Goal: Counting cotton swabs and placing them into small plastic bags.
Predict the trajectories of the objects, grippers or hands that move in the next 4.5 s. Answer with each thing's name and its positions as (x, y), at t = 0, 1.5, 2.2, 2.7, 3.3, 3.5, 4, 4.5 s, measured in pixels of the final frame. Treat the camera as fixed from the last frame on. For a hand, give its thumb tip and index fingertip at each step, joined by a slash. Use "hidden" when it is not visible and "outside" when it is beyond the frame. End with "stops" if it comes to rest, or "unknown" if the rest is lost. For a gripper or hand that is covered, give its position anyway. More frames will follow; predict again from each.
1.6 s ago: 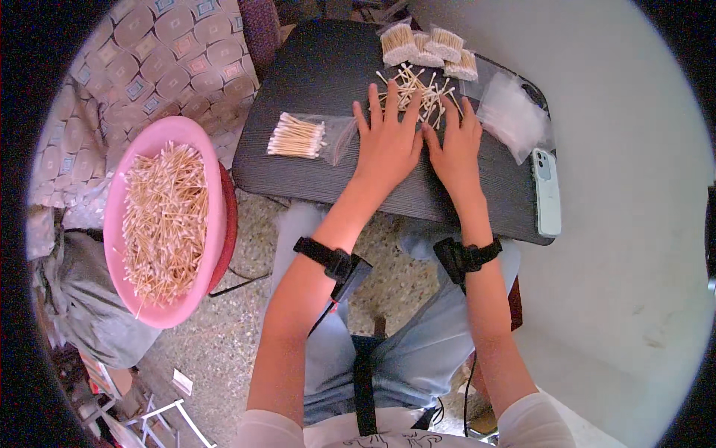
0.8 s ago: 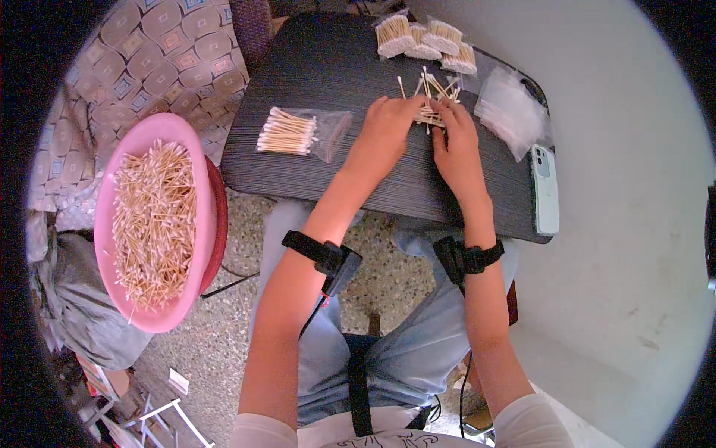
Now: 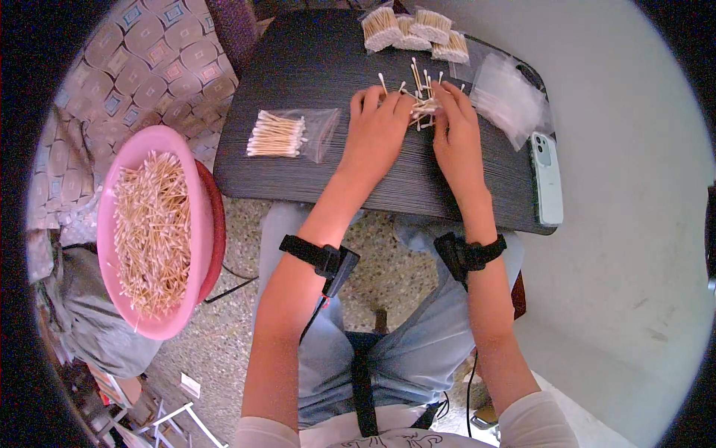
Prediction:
small bunch of wooden cotton swabs: (423, 109) (431, 104) (429, 162) (429, 148) (422, 155) (420, 148) (420, 150) (428, 148)
pile of loose wooden cotton swabs: (422, 82) (421, 87) (421, 87) (423, 91) (409, 75) stops
left hand: (405, 117)/(406, 104) (418, 118)/(424, 94) (419, 172)/(429, 151) (415, 156)/(424, 127) (411, 115)/(409, 95) (402, 138)/(405, 113) (412, 127)/(414, 109) (428, 147)/(417, 107)
right hand: (441, 112)/(438, 82) (435, 97)/(444, 80) (434, 118)/(433, 112) (452, 116)/(447, 109) (438, 110)/(429, 91) (434, 126)/(433, 108) (428, 132)/(423, 127) (446, 128)/(438, 114)

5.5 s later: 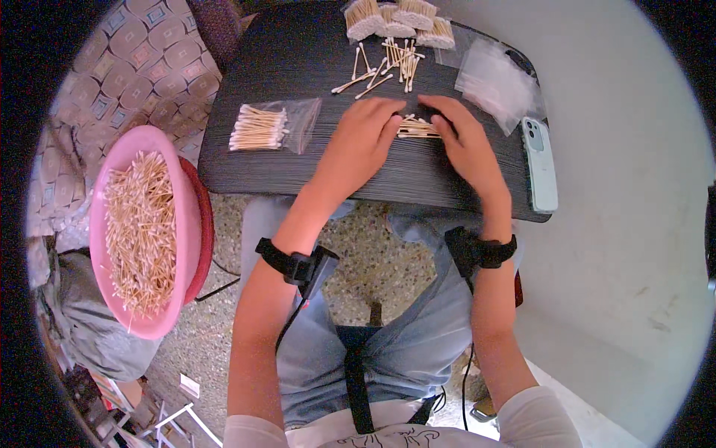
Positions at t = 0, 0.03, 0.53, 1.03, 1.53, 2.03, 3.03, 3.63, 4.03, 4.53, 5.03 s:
left hand: (397, 118)/(402, 102) (397, 117)/(402, 100) (403, 138)/(402, 104) (401, 131)/(406, 114) (403, 119)/(398, 113) (404, 121)/(400, 113) (403, 112)/(401, 100) (405, 141)/(403, 108) (411, 144)/(405, 103) (410, 143)/(406, 103) (401, 120)/(391, 88)
right hand: (431, 119)/(423, 101) (429, 118)/(421, 97) (423, 130)/(418, 100) (415, 126)/(411, 115) (418, 126)/(418, 116) (418, 125)/(416, 119) (424, 113)/(421, 104) (435, 122)/(419, 106) (435, 117)/(420, 103) (425, 126)/(425, 117) (436, 114)/(437, 110)

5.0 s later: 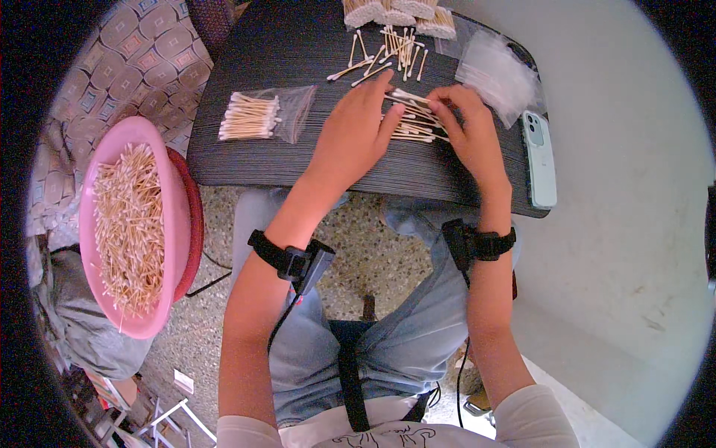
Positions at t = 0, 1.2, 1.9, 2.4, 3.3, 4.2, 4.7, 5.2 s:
left hand: (399, 110)/(390, 77) (413, 136)/(418, 104) (415, 138)/(422, 108) (415, 137)/(416, 103) (416, 134)/(411, 100) (382, 103)/(393, 76) (410, 117)/(408, 90) (388, 77)/(396, 69)
right hand: (436, 105)/(437, 100) (435, 125)/(435, 112) (442, 108)/(437, 105) (444, 112)/(433, 105) (440, 111)/(440, 107) (433, 110)/(415, 93) (441, 109)/(428, 81) (444, 98)/(432, 79)

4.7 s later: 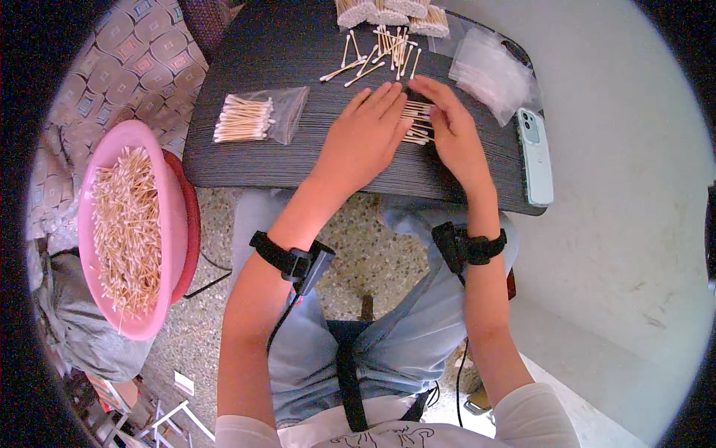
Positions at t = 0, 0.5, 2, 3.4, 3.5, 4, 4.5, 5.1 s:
small bunch of wooden cotton swabs: (411, 121) (406, 125) (405, 122) (400, 121) (396, 119) (394, 111) (386, 111) (351, 108)
left hand: (402, 116)/(400, 89) (379, 77)/(388, 68) (383, 100)/(386, 70) (382, 125)/(383, 115) (380, 123)/(380, 114) (388, 117)/(384, 105) (378, 100)/(388, 97) (293, 120)/(264, 92)
right hand: (433, 107)/(420, 80) (437, 96)/(425, 77) (418, 112)/(423, 80) (411, 129)/(407, 117) (406, 127)/(403, 113) (396, 103)/(397, 112) (396, 106)/(389, 122) (362, 104)/(354, 110)

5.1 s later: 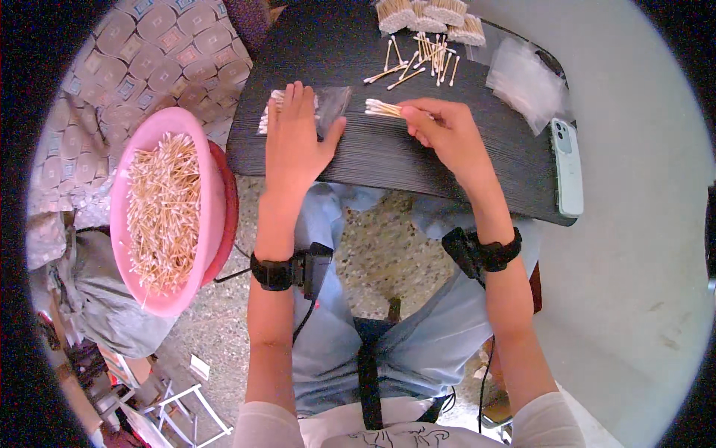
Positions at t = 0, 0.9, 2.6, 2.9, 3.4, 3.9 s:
clear zip bag of cotton swabs: (300, 113) (315, 115) (328, 119) stops
small bunch of wooden cotton swabs: (396, 111) (366, 115) (363, 126) hidden hidden hidden
left hand: (339, 119)/(312, 89) (326, 108)/(333, 101) (377, 127)/(363, 99) (376, 120)/(362, 102) (362, 118)/(362, 102) (361, 117)/(363, 95)
right hand: (406, 108)/(398, 112) (375, 114)/(370, 116) (372, 111)/(371, 103) (374, 107)/(378, 106) (375, 115)/(382, 115) (376, 117)/(383, 116)

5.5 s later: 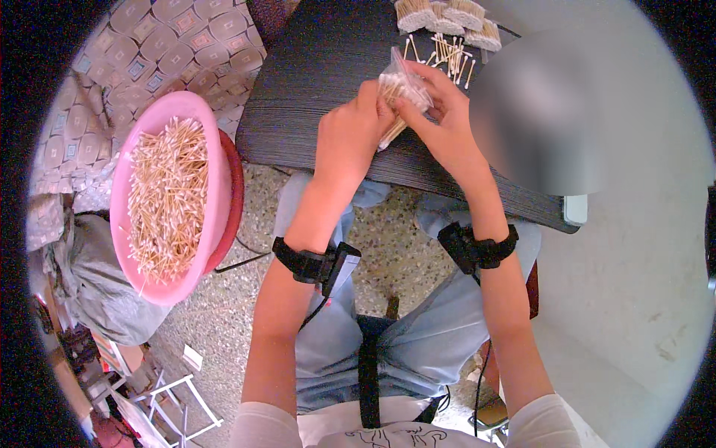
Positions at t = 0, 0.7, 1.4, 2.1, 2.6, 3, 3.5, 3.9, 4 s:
clear zip bag of cotton swabs: (397, 103) (407, 105) (398, 107) (398, 116) (392, 117) (334, 90) stops
pile of loose wooden cotton swabs: (444, 56) (444, 56) (444, 56) (444, 56) (444, 56) (445, 58) (443, 56) (458, 67) (457, 67)
left hand: (385, 103)/(374, 92) (398, 104)/(385, 103) (381, 86)/(392, 83) (388, 96)/(394, 79) (397, 101)/(375, 82) (324, 90)/(307, 69) (428, 82)/(419, 53) (437, 108)/(449, 80) (439, 111)/(452, 83)
right hand: (400, 102)/(404, 68) (403, 91)/(403, 82) (411, 89)/(404, 85) (404, 96)/(397, 89) (408, 94)/(410, 92) (446, 90)/(457, 63) (437, 80)/(462, 54) (441, 74)/(462, 48) (442, 74)/(462, 48)

